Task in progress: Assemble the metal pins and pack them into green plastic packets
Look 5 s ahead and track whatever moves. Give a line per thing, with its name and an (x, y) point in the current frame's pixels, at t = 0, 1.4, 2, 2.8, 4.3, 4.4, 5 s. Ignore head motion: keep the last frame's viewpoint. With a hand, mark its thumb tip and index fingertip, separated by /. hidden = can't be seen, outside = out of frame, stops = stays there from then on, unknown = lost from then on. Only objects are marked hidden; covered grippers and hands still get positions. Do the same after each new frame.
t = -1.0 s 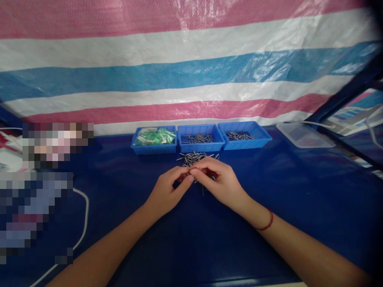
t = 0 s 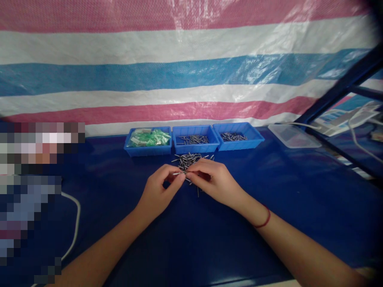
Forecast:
metal pin: (180, 173) (184, 173) (185, 175) (212, 139) hidden hidden hidden
metal pin: hidden hidden hidden hidden (183, 173) (182, 172) (195, 161)
left hand: (182, 176)/(182, 177) (183, 177)/(185, 179) (188, 180)/(188, 179) (184, 179)/(183, 172) (180, 175)/(180, 173) (179, 174)/(179, 172) (182, 177)/(183, 168)
right hand: (189, 176)/(187, 179) (187, 177)/(185, 175) (189, 178)/(188, 179) (208, 148)/(208, 153) (187, 178)/(182, 179) (186, 178)/(184, 179) (198, 162)/(201, 173)

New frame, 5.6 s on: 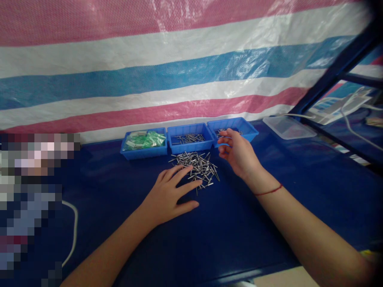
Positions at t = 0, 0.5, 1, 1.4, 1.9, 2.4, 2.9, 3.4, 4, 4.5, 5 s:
pile of metal pins: (196, 167) (189, 168) (186, 170) (179, 166) stops
metal pin: hidden hidden hidden (193, 164) (178, 171) (179, 173) (178, 174) (179, 170) (196, 153) hidden hidden
left hand: (195, 202)/(200, 183) (186, 185)/(185, 170) (185, 186)/(187, 171) (182, 180)/(183, 170) (177, 176)/(178, 176) (178, 177)/(179, 176) (174, 177)/(175, 174) (173, 175)/(175, 174) (177, 175)/(175, 161) (181, 190)/(180, 181) (183, 189)/(184, 186)
right hand: (226, 130)/(221, 134) (197, 183)/(193, 164) (193, 172)/(190, 172) (189, 169)/(185, 167) (182, 176)/(174, 169) (180, 177)/(172, 169) (180, 173)/(182, 184) (183, 172)/(184, 174) (198, 155)/(200, 155) (216, 139)/(219, 129) (200, 159)/(195, 150)

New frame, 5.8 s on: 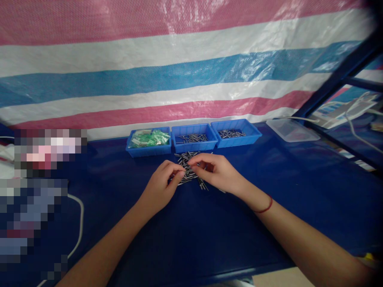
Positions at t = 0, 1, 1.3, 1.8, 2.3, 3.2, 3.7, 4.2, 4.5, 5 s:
metal pin: (186, 169) (183, 170) (180, 170) (232, 127) hidden hidden hidden hidden hidden hidden
metal pin: hidden hidden hidden hidden hidden (185, 169) (181, 170) (231, 127) hidden hidden
left hand: (183, 174)/(185, 175) (184, 174)/(185, 172) (182, 173)/(183, 171) (182, 179)/(183, 170) (181, 183)/(180, 182) (183, 172)/(185, 176) (183, 174)/(180, 171) (182, 178)/(185, 170) (181, 181)/(183, 180) (181, 182)/(186, 181)
right hand: (195, 168)/(189, 166) (190, 174)/(187, 173) (192, 171)/(188, 173) (226, 133)/(229, 138) (213, 144)/(211, 145) (188, 171)/(188, 171) (192, 172)/(189, 174) (227, 133)/(229, 137) (220, 139)/(218, 140) (204, 151)/(202, 154)

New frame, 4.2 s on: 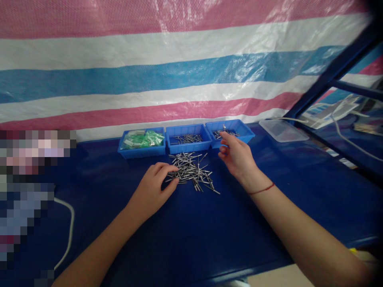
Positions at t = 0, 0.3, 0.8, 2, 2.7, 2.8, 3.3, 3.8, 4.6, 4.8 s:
left hand: (176, 181)/(179, 172) (176, 184)/(177, 182) (175, 184)/(181, 184) (180, 179)/(183, 178) (177, 177)/(176, 175) (177, 178)/(176, 175) (176, 186)/(177, 182) (176, 181)/(176, 183) (179, 179)/(180, 180) (181, 181)/(183, 179)
right hand: (220, 134)/(223, 138) (214, 140)/(212, 142) (198, 153)/(196, 156) (183, 176)/(180, 175) (184, 175)/(182, 178) (183, 177)/(181, 181) (221, 137)/(218, 136) (196, 156)/(193, 160) (184, 173)/(184, 172) (183, 177)/(181, 175)

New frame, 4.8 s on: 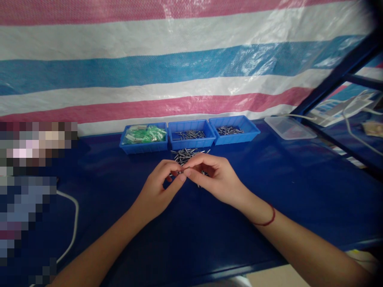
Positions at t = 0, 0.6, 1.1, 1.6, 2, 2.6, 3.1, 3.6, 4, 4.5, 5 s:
metal pin: (181, 171) (176, 170) (203, 135) hidden hidden hidden hidden hidden hidden hidden hidden
metal pin: hidden hidden hidden hidden hidden (181, 171) (180, 170) (181, 169) (185, 167) (223, 130) hidden
left hand: (183, 177)/(185, 175) (179, 173)/(176, 172) (176, 171)/(175, 165) (172, 175)/(173, 169) (172, 174)/(173, 173) (178, 174)/(178, 175) (178, 173)/(179, 172) (178, 171)/(179, 171) (176, 166)/(177, 168) (178, 173)/(176, 171) (176, 183)/(175, 188)
right hand: (186, 173)/(184, 171) (185, 174)/(182, 178) (201, 146)/(198, 151) (215, 140)/(212, 142) (197, 153)/(194, 159) (184, 176)/(180, 173) (187, 173)/(182, 173) (180, 179)/(179, 178) (186, 170)/(186, 173) (228, 129)/(225, 137) (205, 145)/(204, 149)

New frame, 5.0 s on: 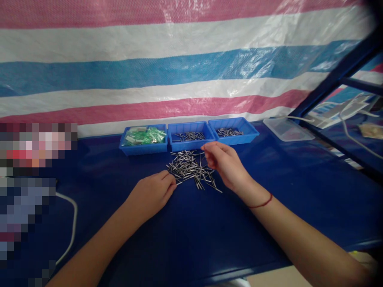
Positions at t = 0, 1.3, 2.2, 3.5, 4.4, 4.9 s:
left hand: (175, 184)/(175, 189) (175, 174)/(177, 172) (173, 173)/(176, 169) (175, 180)/(174, 180) (182, 177)/(182, 179) (184, 179)/(182, 179)
right hand: (205, 146)/(203, 151) (184, 175)/(182, 177) (185, 173)/(183, 174) (200, 150)/(197, 154) (184, 175)/(182, 172) (185, 178)/(181, 176)

